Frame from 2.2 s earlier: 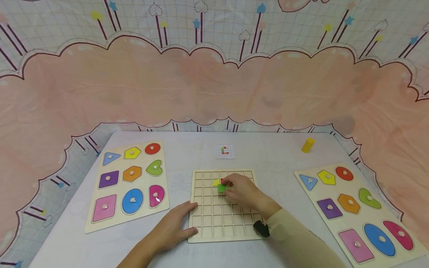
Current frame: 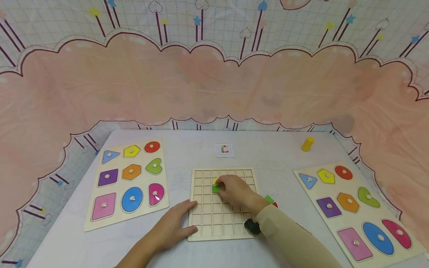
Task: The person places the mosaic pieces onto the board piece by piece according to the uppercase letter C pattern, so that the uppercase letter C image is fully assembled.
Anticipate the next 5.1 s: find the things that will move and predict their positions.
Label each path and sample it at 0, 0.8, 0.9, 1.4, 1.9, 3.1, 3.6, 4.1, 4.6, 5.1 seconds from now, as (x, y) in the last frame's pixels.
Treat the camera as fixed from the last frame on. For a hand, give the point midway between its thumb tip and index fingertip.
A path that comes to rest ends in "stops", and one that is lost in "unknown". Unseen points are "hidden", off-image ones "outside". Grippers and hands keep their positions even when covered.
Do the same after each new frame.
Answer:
green square tile: (269, 199) hidden hidden hidden (267, 199) (267, 199) (266, 196) (267, 195) (267, 195) (262, 191)
right hand: (212, 188) (231, 187) (236, 187) (255, 190) (262, 195) (262, 198) (261, 195) (261, 196) (262, 194) (257, 190)

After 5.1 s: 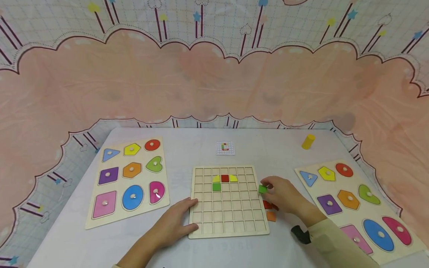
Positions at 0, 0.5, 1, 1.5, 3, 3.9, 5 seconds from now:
green square tile: (262, 189) (251, 189) (238, 193) (228, 193) (218, 195) stops
right hand: (258, 188) (246, 188) (234, 192) (224, 192) (213, 195) (212, 194) (234, 190)

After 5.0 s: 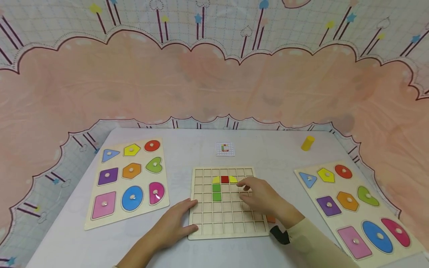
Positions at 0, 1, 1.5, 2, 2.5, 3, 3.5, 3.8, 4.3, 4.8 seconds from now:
red quarter-circle tile: hidden hidden (275, 205) (275, 205) (277, 202) (273, 203) (273, 201) (268, 198) (257, 195) (242, 195)
right hand: (234, 191) (263, 201) (266, 203) (267, 204) (268, 202) (269, 202) (268, 202) (264, 199) (253, 195) (238, 196)

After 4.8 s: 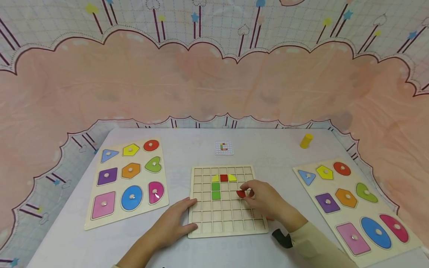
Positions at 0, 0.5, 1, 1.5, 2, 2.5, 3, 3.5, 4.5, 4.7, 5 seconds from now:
red quarter-circle tile: (241, 194) (225, 197) (217, 203) stops
right hand: (237, 194) (222, 198) (214, 204) (214, 205) (212, 204) (212, 203) stops

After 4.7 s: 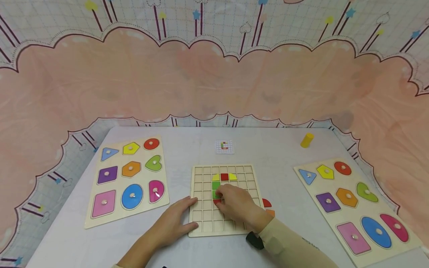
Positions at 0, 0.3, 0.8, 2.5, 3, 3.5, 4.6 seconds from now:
orange square tile: (271, 213) (271, 213) hidden (270, 211) (272, 206) (272, 203) (267, 201)
right hand: (211, 201) (213, 200) (232, 195) (263, 205) (264, 202) (267, 202) (262, 200)

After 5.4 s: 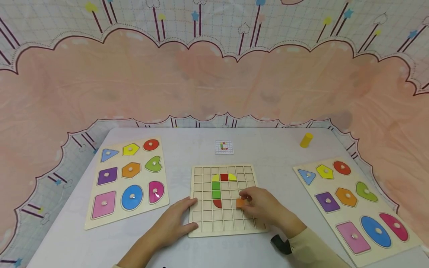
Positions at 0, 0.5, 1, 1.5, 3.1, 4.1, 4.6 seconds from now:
orange square tile: (241, 203) (232, 203) (229, 203) stops
right hand: (237, 201) (227, 200) (224, 200) (223, 200) (241, 190) (260, 195) (260, 197)

